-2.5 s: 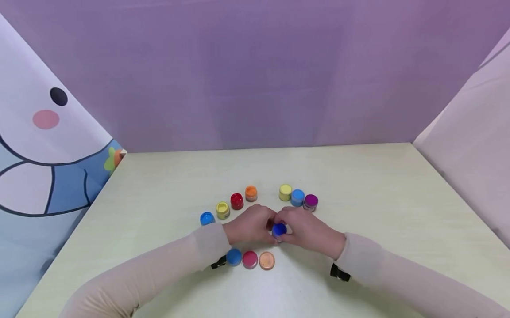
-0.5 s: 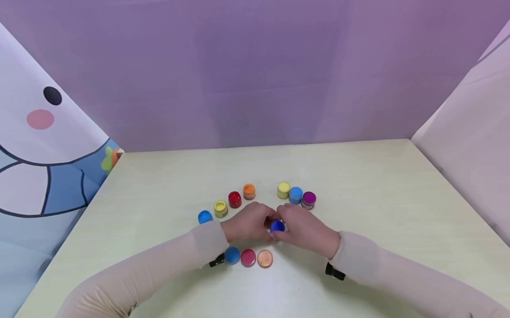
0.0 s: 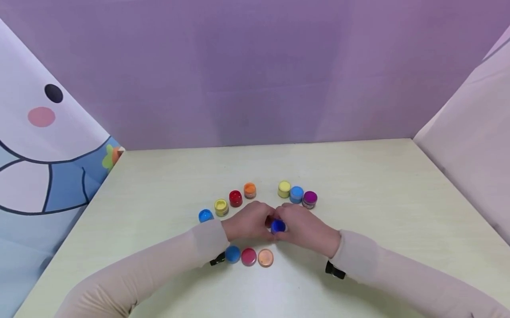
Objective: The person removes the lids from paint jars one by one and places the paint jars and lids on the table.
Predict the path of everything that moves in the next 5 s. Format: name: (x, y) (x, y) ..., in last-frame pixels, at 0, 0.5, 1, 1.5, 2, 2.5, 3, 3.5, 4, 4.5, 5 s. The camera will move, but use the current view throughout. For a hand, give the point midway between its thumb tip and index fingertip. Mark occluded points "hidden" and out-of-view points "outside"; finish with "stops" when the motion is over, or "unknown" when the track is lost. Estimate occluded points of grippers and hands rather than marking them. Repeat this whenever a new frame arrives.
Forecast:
dark blue paint jar lid: (278, 226) (278, 226) (278, 227) (278, 226) (278, 226) (278, 227) (284, 229) (291, 253) stops
right hand: (272, 231) (272, 232) (272, 231) (274, 231) (273, 231) (272, 231) (280, 235) (287, 257) (286, 261) (283, 237) (274, 232)

